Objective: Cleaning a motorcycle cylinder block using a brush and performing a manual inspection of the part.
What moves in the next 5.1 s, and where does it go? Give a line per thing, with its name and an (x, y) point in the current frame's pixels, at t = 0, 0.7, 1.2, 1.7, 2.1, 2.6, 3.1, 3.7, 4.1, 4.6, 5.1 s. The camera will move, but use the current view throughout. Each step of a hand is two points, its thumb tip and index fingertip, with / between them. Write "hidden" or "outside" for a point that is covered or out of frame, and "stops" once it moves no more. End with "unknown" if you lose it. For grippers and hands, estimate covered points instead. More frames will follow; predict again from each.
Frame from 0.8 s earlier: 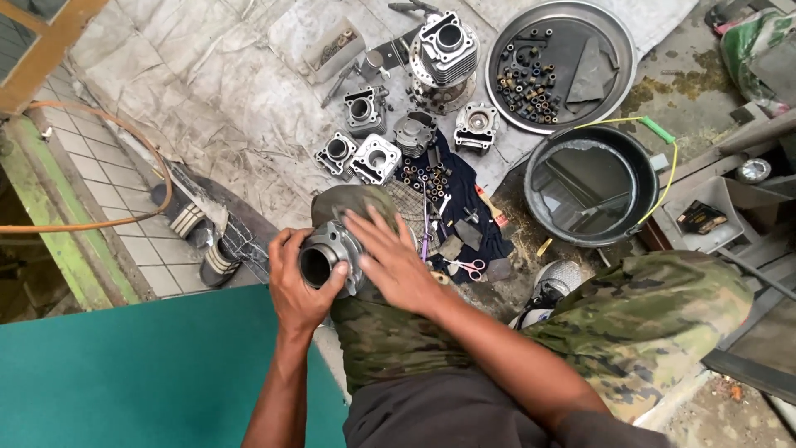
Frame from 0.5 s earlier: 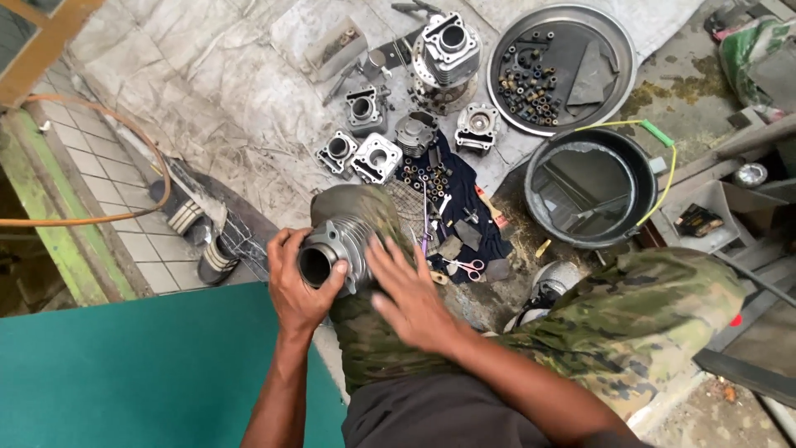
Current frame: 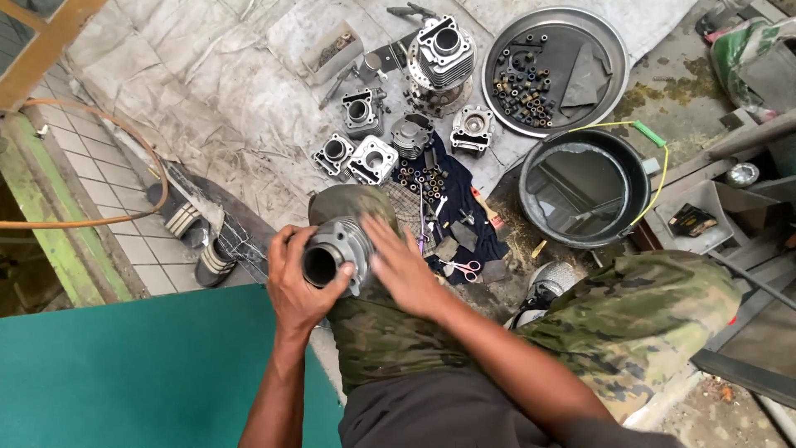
grey finned motorcycle cylinder block: (337, 256) (335, 253) (344, 263) (343, 265) (336, 266) (327, 273) (332, 272) (336, 272) (338, 269) stops
left hand: (354, 268)/(315, 230) (346, 264)/(310, 229) (365, 284)/(299, 221) (363, 293)/(307, 235) (362, 278)/(301, 237) (339, 302)/(297, 243) (348, 300)/(302, 242) (355, 297)/(308, 240) (358, 294)/(310, 238) (368, 291)/(320, 237) (370, 286)/(317, 233)
right hand: (373, 255)/(361, 220) (383, 296)/(371, 255) (391, 280)/(377, 242) (398, 300)/(380, 262) (390, 291)/(372, 255) (376, 285)/(351, 254) (364, 266)/(345, 234) (379, 289)/(358, 255) (387, 288)/(360, 261) (400, 299)/(370, 265) (379, 278)/(358, 245)

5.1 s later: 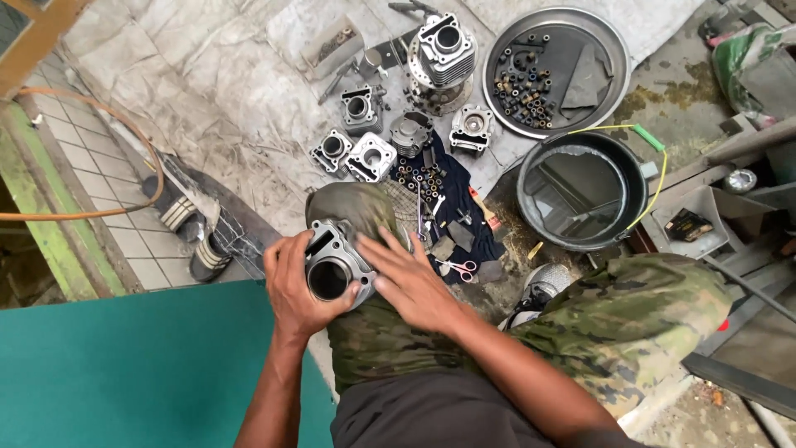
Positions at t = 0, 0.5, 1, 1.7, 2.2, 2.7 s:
grey finned motorcycle cylinder block: (338, 265) (339, 265) (338, 264) (334, 248) (313, 246) (333, 250)
left hand: (367, 285)/(314, 231) (364, 285)/(313, 234) (366, 283)/(310, 232) (365, 247)/(297, 228) (346, 277)/(269, 249) (346, 284)/(273, 226)
right hand: (377, 278)/(356, 244) (371, 254)/(348, 227) (376, 253)/(352, 225) (382, 243)/(365, 213) (368, 262)/(354, 223) (385, 254)/(379, 236)

